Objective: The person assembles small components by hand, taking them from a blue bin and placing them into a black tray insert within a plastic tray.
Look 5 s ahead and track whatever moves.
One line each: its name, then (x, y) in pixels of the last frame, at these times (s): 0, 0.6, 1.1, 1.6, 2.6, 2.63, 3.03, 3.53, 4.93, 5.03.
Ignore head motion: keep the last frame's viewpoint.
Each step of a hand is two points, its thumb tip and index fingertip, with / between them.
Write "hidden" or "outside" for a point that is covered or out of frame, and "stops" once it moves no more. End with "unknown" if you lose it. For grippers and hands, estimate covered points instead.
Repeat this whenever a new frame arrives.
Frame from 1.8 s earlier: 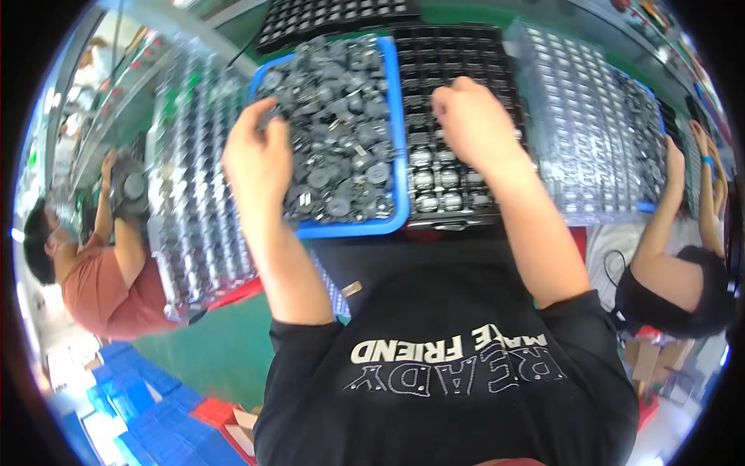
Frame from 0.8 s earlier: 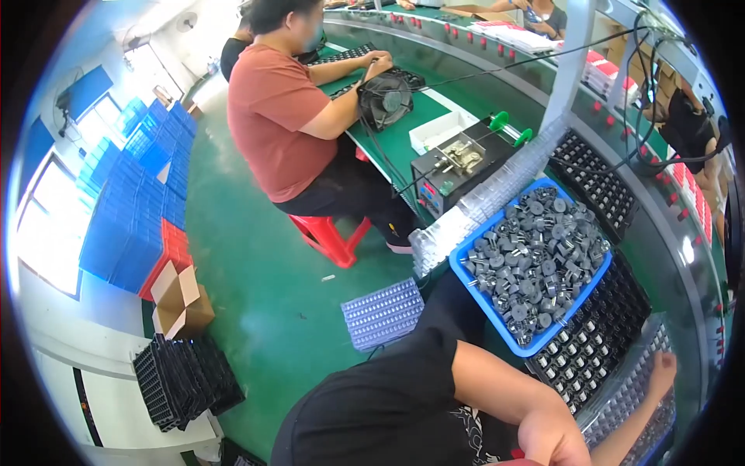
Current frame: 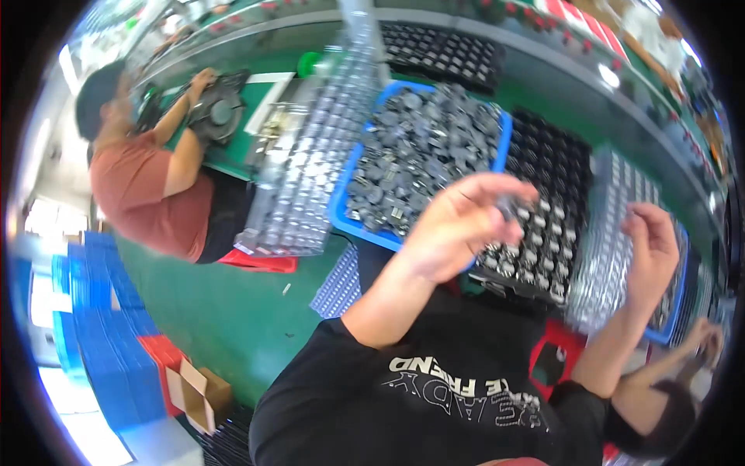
grey round plug base: (506, 207) (518, 233) (518, 235) (514, 243) (504, 234) (505, 236) (532, 210) hidden hidden hidden
small silver cylinder: hidden (535, 246) (529, 241) (524, 248) (513, 233) (515, 234) (538, 211) hidden hidden hidden
grey round plug base: hidden hidden hidden hidden hidden hidden hidden (420, 158) (493, 207) (508, 220)
small silver cylinder: hidden hidden hidden hidden hidden hidden hidden hidden (561, 243) (542, 244)
left hand: (500, 213)/(517, 184) (503, 228)/(508, 212) (512, 243)/(510, 205) (508, 252)/(508, 215) (503, 248)/(502, 191) (503, 250)/(502, 193) (446, 198)/(446, 169) (422, 163)/(420, 153) (480, 205)/(502, 174) (491, 219)/(506, 176)
right hand: (635, 220)/(635, 208) (522, 257)/(545, 238) (513, 257)/(539, 235) (509, 259)/(529, 238) (505, 251)/(527, 237) (505, 252)/(527, 238) (541, 214)/(545, 211) (515, 190)/(516, 181) (559, 253)/(569, 229) (535, 256)/(549, 235)

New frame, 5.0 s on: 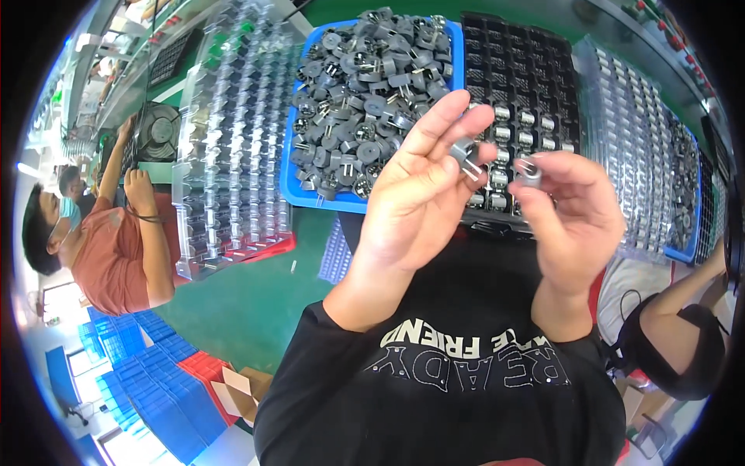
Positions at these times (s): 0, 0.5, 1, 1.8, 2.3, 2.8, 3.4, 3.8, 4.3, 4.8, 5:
grey round plug base: (467, 155) (482, 163) (475, 162) (481, 81) (475, 87) stops
small silver cylinder: (529, 172) (493, 167) (486, 166) hidden hidden hidden hidden hidden hidden hidden hidden
grey round plug base: hidden hidden hidden (360, 63) (333, 92) (419, 142) (475, 167) (467, 173) (460, 184) (459, 193) (456, 188)
small silver cylinder: hidden hidden hidden hidden hidden hidden (515, 170) (481, 176) (473, 187) (471, 195) (464, 184)
left hand: (444, 158)/(456, 94) (471, 179)/(476, 112) (466, 178)/(471, 119) (368, 74)/(361, 49) (334, 84)/(340, 58) (428, 160)/(427, 99) (469, 181)/(472, 137) (461, 184)/(465, 143) (459, 194)/(456, 151) (456, 206)/(455, 165) (455, 201)/(451, 165)
right hand: (522, 190)/(536, 159) (476, 196)/(504, 164) (474, 189)/(500, 161) (490, 81)/(492, 79) (594, 56)/(609, 57) (603, 66)/(601, 63) (514, 181)/(523, 144) (475, 194)/(487, 159) (467, 202)/(475, 172) (463, 210)/(471, 178) (461, 205)/(473, 184)

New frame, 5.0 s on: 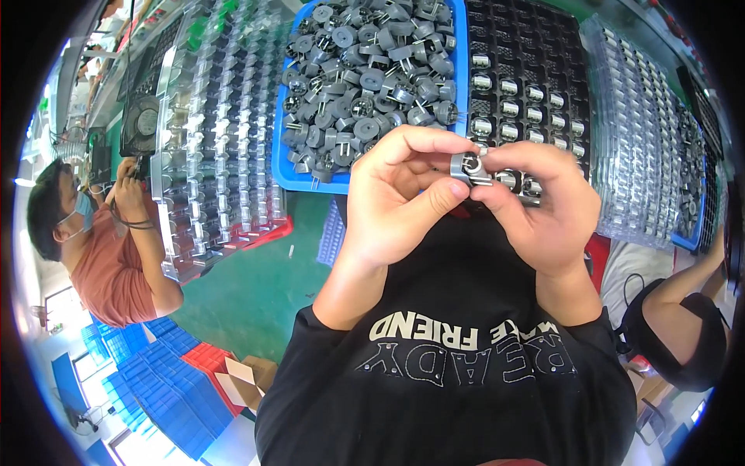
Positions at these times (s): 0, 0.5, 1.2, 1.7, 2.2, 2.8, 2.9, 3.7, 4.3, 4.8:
grey round plug base: (466, 168) (474, 136) (482, 102) stops
grey round plug base: hidden hidden (369, 88) (363, 75) (459, 129) (487, 154) (482, 157) (482, 174) (499, 105) (506, 66)
small silver cylinder: hidden hidden hidden (604, 39) (584, 93) (501, 159) (496, 161) (489, 173) hidden hidden
left hand: (465, 183)/(460, 143) (387, 96)/(373, 70) (382, 104)/(377, 76) (369, 91)/(362, 57) (444, 145)/(470, 103) (484, 171)/(487, 126) (482, 168)/(484, 128) (485, 194)/(474, 148) (381, 135)/(365, 108) (331, 122)/(341, 99)
right hand: (472, 187)/(486, 164) (494, 99)/(497, 96) (604, 39)/(616, 46) (607, 41)/(607, 37) (591, 96)/(582, 66) (488, 183)/(506, 146) (487, 183)/(502, 147) (482, 189)/(504, 169) (522, 62)/(522, 55) (622, 60)/(633, 59)

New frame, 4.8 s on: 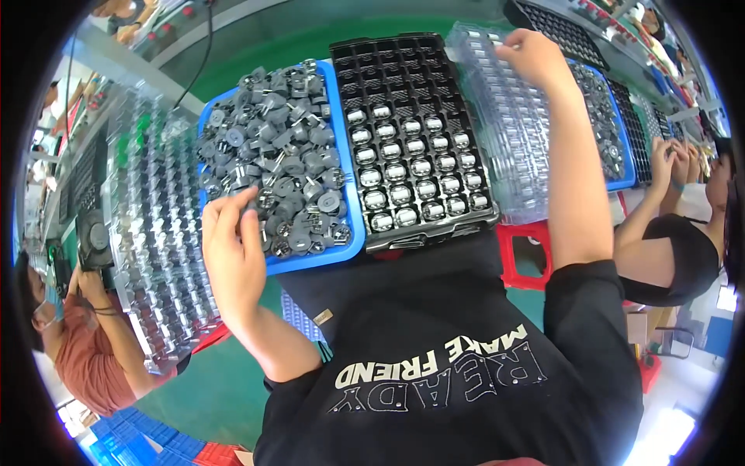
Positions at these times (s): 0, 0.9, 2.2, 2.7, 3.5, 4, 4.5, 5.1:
grey round plug base: (248, 207) (269, 243) (337, 237) (337, 239) (403, 107) stops
grey round plug base: hidden hidden hidden hidden hidden (291, 235) (282, 204) (360, 212)
left hand: (248, 214)/(250, 192) (268, 234)/(282, 194) (361, 238)/(352, 196) (365, 248)/(352, 207) (305, 246)/(307, 219) (295, 242)/(285, 221) (284, 218)/(268, 189) (359, 229)/(350, 185)
right hand: (494, 52)/(506, 46) (504, 42)/(507, 44) (369, 244)/(372, 208) (371, 240)/(376, 220) (421, 102)/(418, 92) (519, 70)/(530, 69) (533, 53)/(529, 49) (374, 232)/(372, 203)

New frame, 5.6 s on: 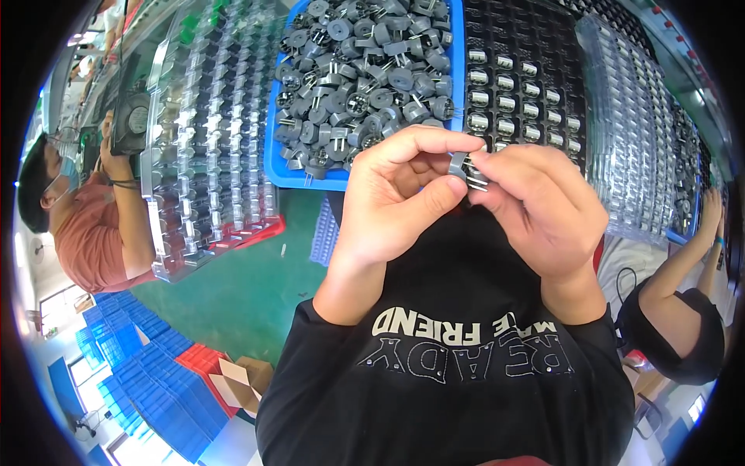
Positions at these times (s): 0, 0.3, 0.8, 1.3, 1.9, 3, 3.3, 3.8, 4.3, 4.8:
grey round plug base: (463, 169) (462, 166) (520, 109) (552, 76) stops
grey round plug base: hidden hidden hidden (390, 139) (378, 123) (482, 134) (500, 151) (496, 158) (584, 99) (574, 102)
small silver cylinder: hidden hidden hidden hidden hidden (514, 154) (513, 158) (506, 159) (592, 100) hidden
left hand: (462, 185)/(468, 140) (465, 183)/(469, 137) (407, 183)/(408, 139) (401, 147)/(395, 117) (381, 134)/(379, 108) (455, 128)/(477, 108) (490, 162)/(484, 112) (490, 175)/(481, 123) (375, 120)/(359, 83) (409, 128)/(418, 101)
right hand: (478, 186)/(486, 158) (473, 184)/(489, 164) (563, 76)/(564, 71) (651, 99)/(659, 95) (637, 82)/(637, 78) (506, 172)/(521, 136) (494, 183)/(530, 148) (490, 182)/(519, 152) (596, 104)/(596, 96) (608, 113)/(611, 97)

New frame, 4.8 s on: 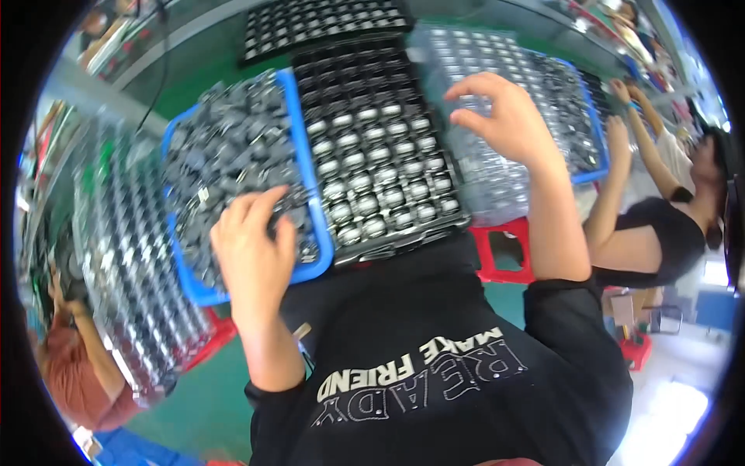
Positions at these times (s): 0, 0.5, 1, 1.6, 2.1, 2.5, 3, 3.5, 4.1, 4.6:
grey round plug base: hidden (258, 205) (276, 212) (309, 205) (348, 214) (349, 219) (355, 224) (353, 247) (393, 160) (420, 105)
small silver cylinder: hidden hidden hidden (515, 81) (343, 226) (342, 228) (345, 236) (352, 240) hidden hidden
left hand: (284, 218)/(282, 191) (265, 207)/(260, 187) (285, 224)/(263, 195) (281, 228)/(280, 182) (326, 242)/(324, 195) (330, 242)/(324, 200) (333, 250)/(330, 207) (344, 268)/(328, 230) (246, 223)/(232, 203) (233, 227)/(227, 220)
right hand: (468, 111)/(466, 94) (526, 86)/(540, 92) (531, 91)/(538, 94) (514, 86)/(508, 78) (345, 257)/(342, 215) (345, 247)/(343, 214) (343, 258)/(343, 224) (368, 236)/(371, 224) (440, 108)/(435, 101) (505, 105)/(513, 91)

